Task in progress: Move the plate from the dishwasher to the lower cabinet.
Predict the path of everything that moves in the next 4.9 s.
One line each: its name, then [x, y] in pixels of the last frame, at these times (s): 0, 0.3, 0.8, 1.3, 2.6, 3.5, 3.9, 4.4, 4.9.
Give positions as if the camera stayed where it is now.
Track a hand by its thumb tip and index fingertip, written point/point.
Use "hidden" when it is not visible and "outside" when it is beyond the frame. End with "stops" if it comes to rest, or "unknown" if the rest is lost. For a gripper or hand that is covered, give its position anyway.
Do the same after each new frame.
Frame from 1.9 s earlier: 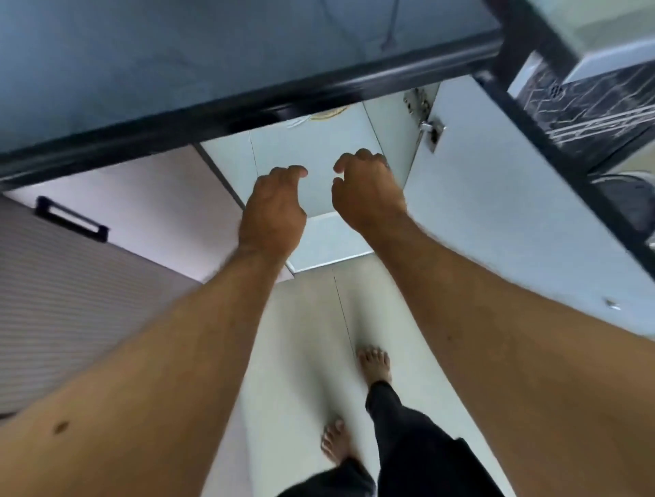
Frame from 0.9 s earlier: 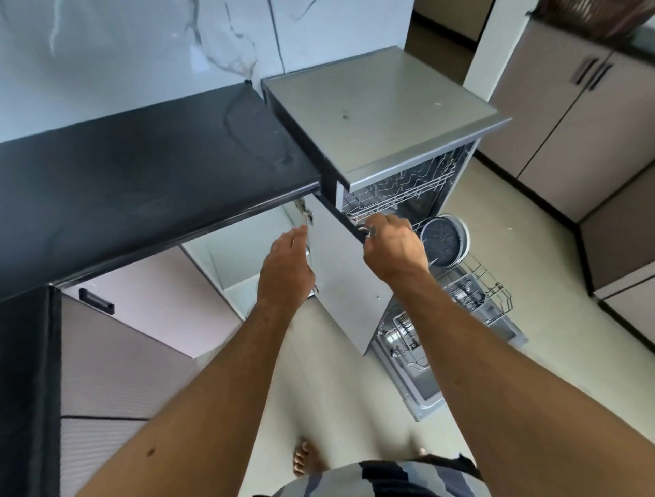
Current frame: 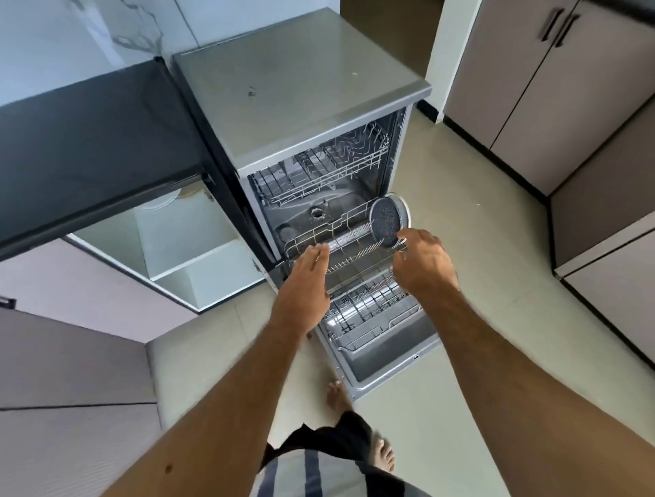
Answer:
dark speckled plate: [385, 221] [385, 221] [385, 221] [385, 221] [385, 214] [379, 215] [383, 218] [381, 213] [360, 212]
left hand: [321, 289]/[322, 239] [351, 241]/[350, 196] [363, 222]/[361, 186] [381, 200]/[381, 175] [411, 219]/[400, 216] [400, 212]/[392, 211] [398, 218]/[397, 218] [390, 219]/[388, 220] [367, 228]/[369, 227]
right hand: [401, 252]/[400, 233] [414, 220]/[414, 202] [413, 209]/[414, 195] [422, 194]/[418, 184] [409, 213]/[401, 206] [399, 219]/[388, 212] [408, 220]/[402, 221] [415, 210]/[409, 210] [408, 204]/[402, 206]

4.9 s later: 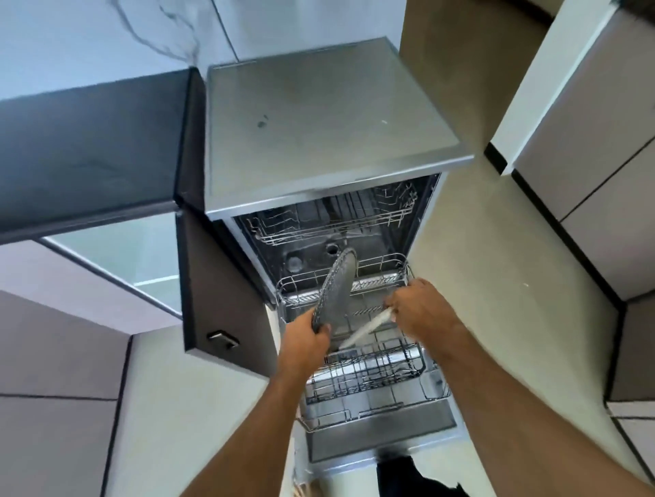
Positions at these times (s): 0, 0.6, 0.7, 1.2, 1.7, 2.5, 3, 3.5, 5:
dark speckled plate: [336, 293] [246, 323] [230, 337] [172, 435] outside outside outside [62, 312] [163, 235]
cream speckled plate: [370, 326] [333, 332] [323, 345] [285, 405] [210, 400] [76, 402] [80, 367] [140, 295] [201, 227]
left hand: [326, 325]/[328, 325] [233, 358]/[233, 355] [219, 372]/[221, 368] [159, 467]/[155, 446] outside outside outside [44, 332]/[51, 322] [154, 241]/[150, 242]
right hand: [389, 308]/[384, 305] [347, 326]/[350, 319] [335, 338]/[334, 325] [305, 391]/[305, 376] [238, 423]/[255, 398] [64, 454]/[107, 417] [68, 404]/[103, 374] [134, 315]/[153, 300] [201, 243]/[208, 230]

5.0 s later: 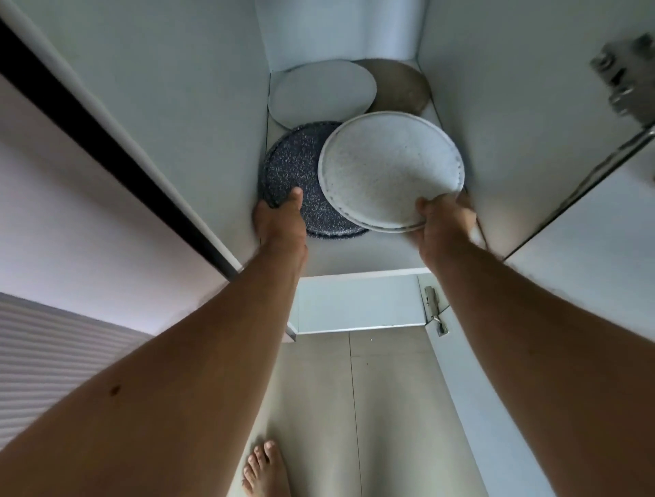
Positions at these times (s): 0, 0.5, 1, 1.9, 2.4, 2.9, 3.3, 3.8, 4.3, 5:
left hand: [301, 189]/[284, 191] [300, 186]/[263, 173] [323, 189]/[295, 178] [359, 230]/[323, 176] [360, 232]/[310, 179] [360, 229]/[314, 177] [353, 224]/[335, 184] [346, 289]/[315, 209] unknown
right hand: [419, 204]/[438, 176] [432, 195]/[436, 172] [418, 189]/[430, 185] [359, 229]/[394, 193] [369, 227]/[401, 204] [367, 226]/[389, 202] [376, 221]/[394, 201] [415, 235]/[444, 213] unknown

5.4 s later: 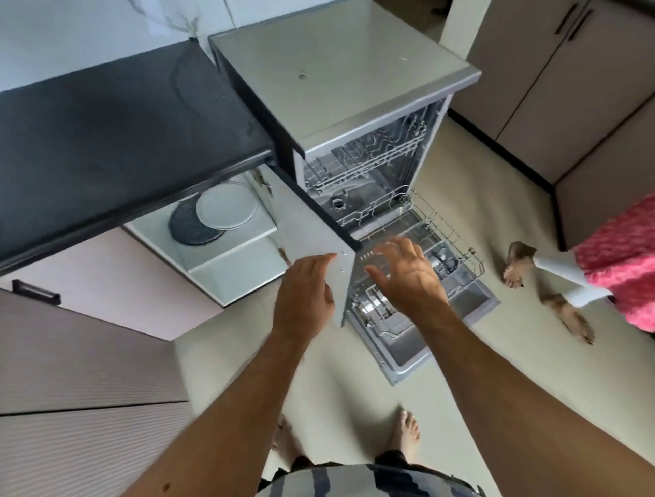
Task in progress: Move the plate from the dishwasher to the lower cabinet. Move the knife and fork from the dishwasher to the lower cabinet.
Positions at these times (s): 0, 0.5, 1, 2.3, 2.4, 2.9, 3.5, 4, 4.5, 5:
steel table knife: hidden hidden hidden hidden hidden hidden [396, 269] [401, 234] [411, 197] [394, 229]
steel table knife: hidden hidden hidden hidden hidden hidden [407, 279] [423, 236] [433, 209] [427, 227]
left hand: [320, 288]/[330, 255] [415, 296]/[421, 253] [417, 267]/[418, 228] [389, 286]/[390, 283] [389, 286]/[391, 283] [386, 288]/[392, 283] [391, 277]/[396, 275] [399, 247]/[406, 241] [413, 211]/[418, 205] [399, 239]/[403, 233]
right hand: [368, 267]/[376, 247] [457, 260]/[460, 243] [457, 246]/[459, 235] [405, 287]/[406, 295] [404, 288]/[405, 296] [400, 290]/[400, 297] [408, 273]/[403, 280] [419, 238]/[416, 237] [429, 213]/[425, 212] [424, 233]/[422, 235]

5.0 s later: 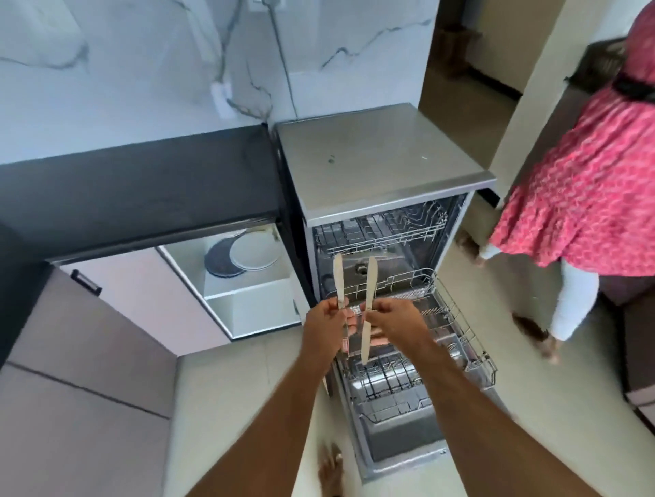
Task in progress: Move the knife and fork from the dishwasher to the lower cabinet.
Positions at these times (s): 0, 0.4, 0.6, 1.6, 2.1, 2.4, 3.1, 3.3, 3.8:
steel table knife: [342, 302] [279, 381] [225, 394] [78, 329] [161, 318] [204, 324] [232, 310] stops
steel table knife: [368, 308] [313, 359] [275, 366] [142, 325] [193, 326] [226, 328] [245, 308] stops
left hand: [343, 313]/[350, 309] [294, 368]/[298, 359] [254, 377]/[259, 371] [129, 340]/[134, 332] [183, 343]/[187, 330] [217, 341]/[222, 333] [239, 316]/[239, 312] [239, 314]/[238, 310] [243, 313]/[239, 310]
right hand: [364, 313]/[362, 314] [312, 362]/[312, 364] [276, 370]/[274, 372] [154, 332]/[143, 331] [199, 335]/[192, 333] [231, 339]/[227, 334] [246, 314]/[245, 312] stops

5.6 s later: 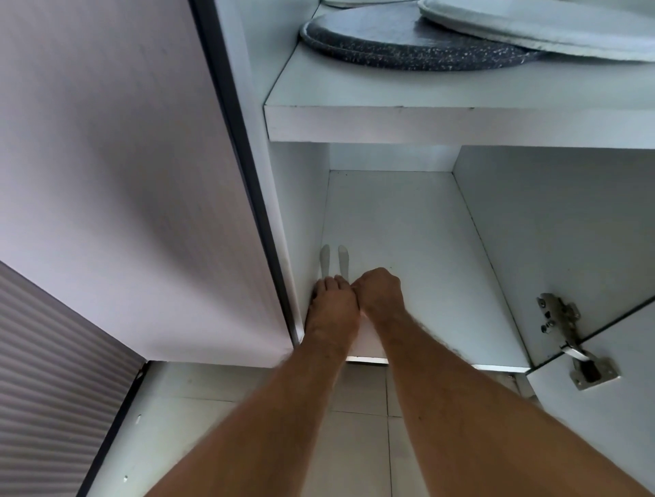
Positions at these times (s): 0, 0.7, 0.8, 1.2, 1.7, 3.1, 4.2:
left hand: [341, 292]/[332, 266] [306, 287]/[330, 206] [288, 256]/[330, 161] unknown
right hand: [352, 284]/[356, 296] [420, 241]/[425, 274] [481, 161]/[474, 222] unknown

